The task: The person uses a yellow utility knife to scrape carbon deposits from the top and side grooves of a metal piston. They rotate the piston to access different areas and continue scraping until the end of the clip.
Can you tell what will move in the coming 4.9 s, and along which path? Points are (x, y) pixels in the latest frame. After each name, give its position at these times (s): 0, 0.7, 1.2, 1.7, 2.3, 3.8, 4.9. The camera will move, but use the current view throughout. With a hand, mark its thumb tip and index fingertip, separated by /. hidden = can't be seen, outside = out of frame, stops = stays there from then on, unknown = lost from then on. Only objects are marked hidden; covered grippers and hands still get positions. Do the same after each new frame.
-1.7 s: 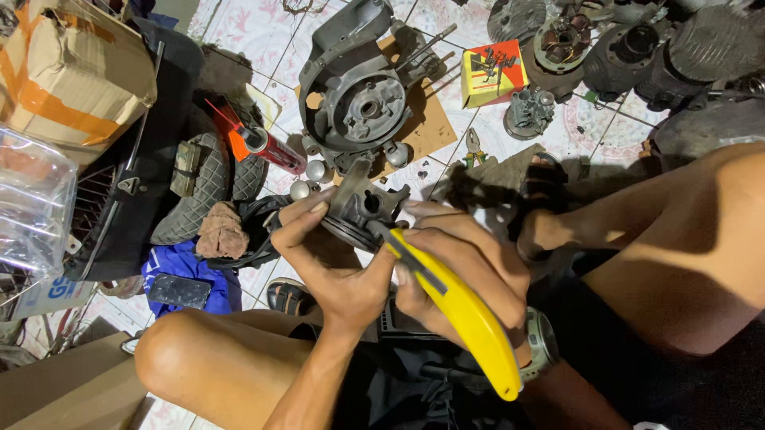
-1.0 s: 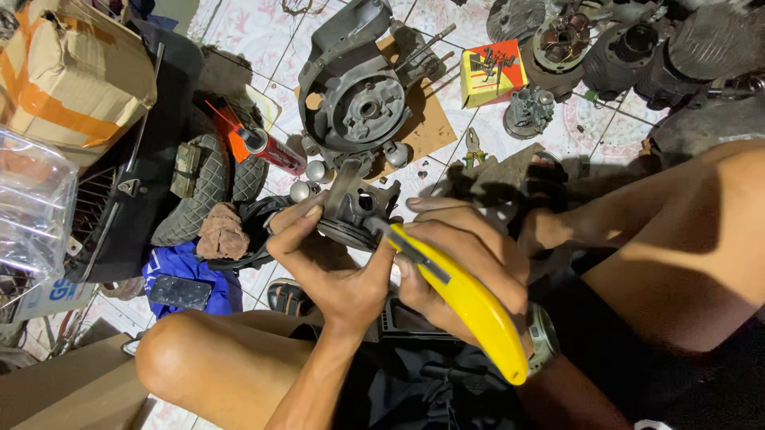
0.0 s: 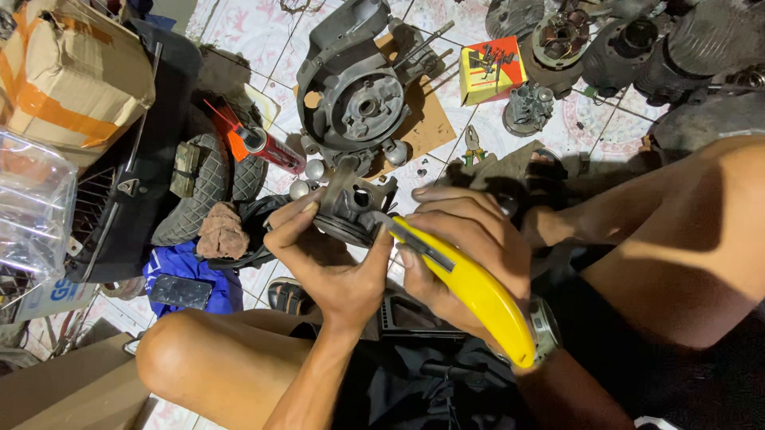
yellow utility knife: (473, 284) (471, 290) (479, 287) (475, 294) (477, 289) (482, 303) (477, 307)
metal piston: (354, 205) (351, 206) (355, 207) (357, 207) (359, 209) (375, 212) (361, 211)
left hand: (381, 227)/(315, 220) (377, 231)/(310, 224) (377, 233)/(313, 224) (378, 236)/(314, 222) (386, 236)/(317, 223) (388, 253)/(338, 205) (378, 245)/(321, 221)
right hand: (410, 253)/(413, 226) (407, 259)/(412, 230) (407, 271)/(407, 242) (408, 279)/(405, 244) (404, 271)/(406, 239) (412, 286)/(405, 252) (404, 287)/(401, 252)

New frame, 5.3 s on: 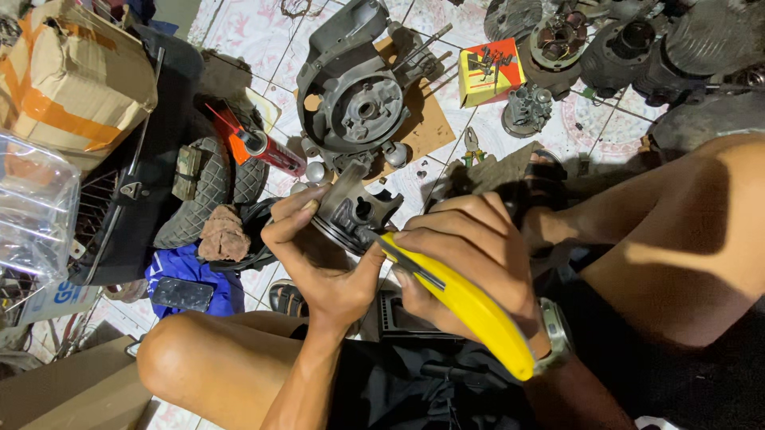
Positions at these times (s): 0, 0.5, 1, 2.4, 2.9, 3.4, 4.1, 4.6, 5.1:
yellow utility knife: (465, 300) (468, 298) (466, 294) (465, 287) (520, 267) (476, 286) (471, 296) (473, 291) (480, 290)
right hand: (397, 279)/(393, 241) (397, 281)/(391, 247) (400, 256)/(404, 233) (397, 267)/(397, 234) (448, 249)/(451, 223) (404, 263)/(410, 236) (403, 263)/(409, 232) (404, 263)/(405, 231) (406, 276)/(403, 245)

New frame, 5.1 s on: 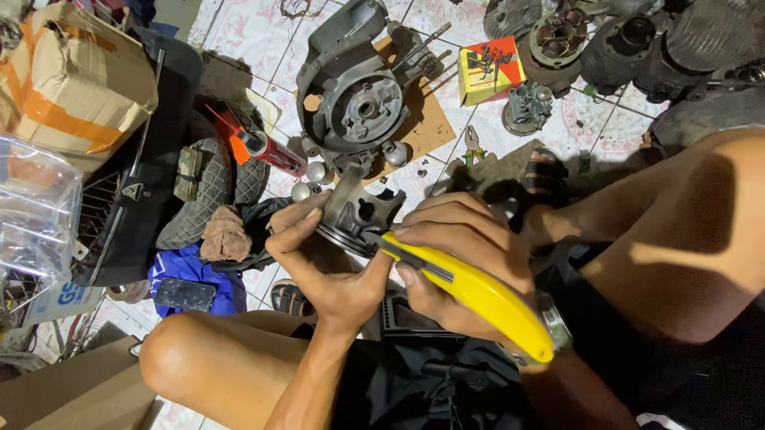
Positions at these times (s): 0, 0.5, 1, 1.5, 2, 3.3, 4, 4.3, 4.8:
yellow utility knife: (476, 288) (461, 297) (463, 298) (460, 297) (457, 298) (483, 302) (485, 303) (489, 301) (513, 283)
metal piston: (360, 213) (365, 211) (365, 210) (363, 212) (367, 214) (378, 207) stops
left hand: (384, 237)/(317, 231) (381, 241)/(323, 226) (383, 239)/(324, 223) (382, 244)/(325, 223) (383, 247)/(329, 221) (375, 244)/(346, 223) (367, 238)/(355, 223) (366, 243)/(353, 222) (390, 240)/(352, 215)
right hand: (402, 274)/(399, 243) (400, 285)/(392, 246) (399, 283)/(392, 246) (401, 285)/(395, 242) (396, 285)/(390, 245) (407, 275)/(409, 245) (410, 270)/(411, 243) (408, 269)/(413, 245) (433, 257)/(440, 223)

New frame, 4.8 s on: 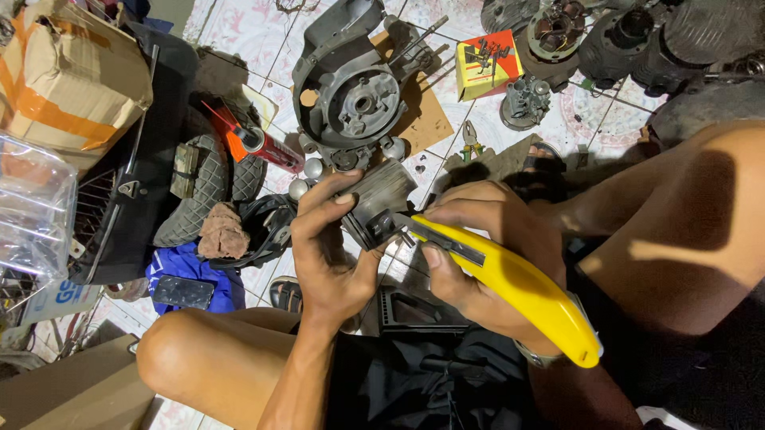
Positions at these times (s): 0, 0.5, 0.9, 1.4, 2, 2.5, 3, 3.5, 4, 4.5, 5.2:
yellow utility knife: (510, 277) (501, 267) (510, 254) (512, 253) (511, 249) (509, 253) (498, 267) (529, 249) (494, 309) (419, 354) (414, 349)
metal piston: (375, 204) (376, 203) (377, 204) (375, 207) (379, 209) (378, 209) (379, 210) (372, 222) (344, 238) (329, 247) (327, 248)
left hand: (386, 235)/(348, 210) (364, 238)/(356, 207) (359, 242)/(353, 205) (360, 241)/(357, 207) (383, 236)/(360, 204) (387, 238)/(361, 200) (390, 239)/(366, 197) (369, 269)/(347, 186) (327, 283)/(328, 192) (281, 236)/(315, 205) (285, 239)/(306, 211)
right hand: (429, 252)/(436, 217) (426, 244)/(433, 214) (433, 240)/(434, 211) (431, 243)/(429, 216) (435, 237)/(435, 213) (434, 239)/(431, 217) (427, 248)/(420, 225) (447, 241)/(443, 215) (404, 299)/(403, 261) (359, 338)/(359, 291) (351, 327)/(353, 283)

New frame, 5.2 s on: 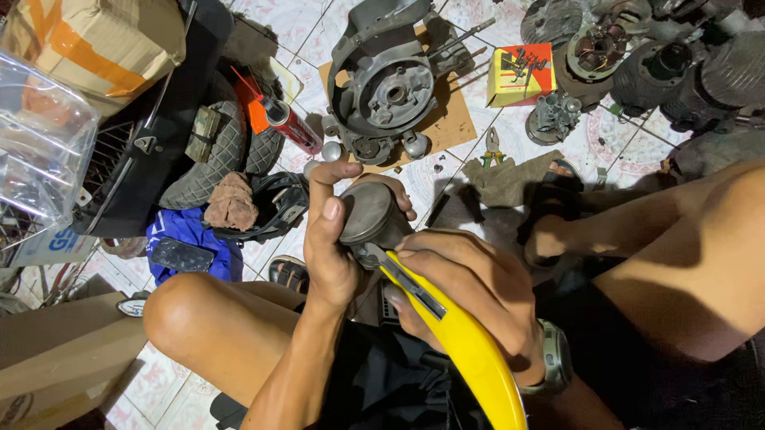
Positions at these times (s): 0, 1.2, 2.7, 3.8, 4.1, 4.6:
yellow utility knife: (463, 334) (465, 318) (596, 223) (528, 266) (525, 248) (506, 260)
metal piston: (374, 225) (388, 217) (414, 219) (401, 219) stops
left hand: (337, 209)/(356, 185) (349, 196)/(371, 186) (364, 217)/(371, 164) (358, 203)/(383, 170) (356, 204)/(391, 168) (355, 207)/(393, 180)
right hand: (399, 304)/(404, 261) (399, 282)/(406, 246) (528, 212)/(512, 188) (458, 248)/(460, 212) (459, 240)/(467, 206) (436, 242)/(455, 218)

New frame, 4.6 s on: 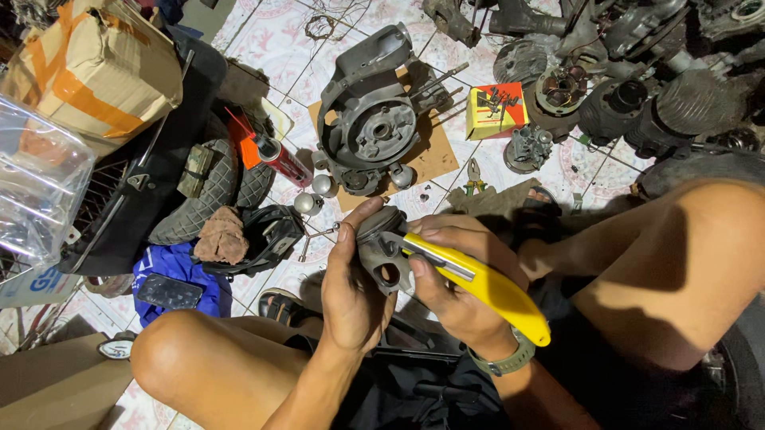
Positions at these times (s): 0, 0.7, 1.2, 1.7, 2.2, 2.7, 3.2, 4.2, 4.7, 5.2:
yellow utility knife: (480, 278) (472, 300) (470, 305) (472, 308) (472, 307) (460, 313) (465, 295) (499, 259) (491, 251) (484, 261)
metal piston: (385, 248) (381, 250) (380, 250) (381, 252) (381, 252) (374, 252) (369, 252) (370, 253) (367, 254) (363, 255)
left hand: (344, 235)/(379, 209) (342, 242)/(372, 212) (340, 242)/(369, 213) (339, 245)/(368, 214) (341, 243)/(370, 213) (335, 237)/(375, 205) (340, 246)/(365, 207) (351, 255)/(373, 198) (340, 239)/(383, 210) (337, 238)/(378, 206)
right hand: (418, 264)/(434, 242) (413, 279)/(430, 255) (415, 283)/(430, 258) (416, 284)/(431, 258) (416, 285)/(431, 260) (413, 288)/(419, 271) (407, 297)/(423, 266) (447, 257)/(460, 236) (434, 255)/(444, 233) (428, 252)/(440, 235)

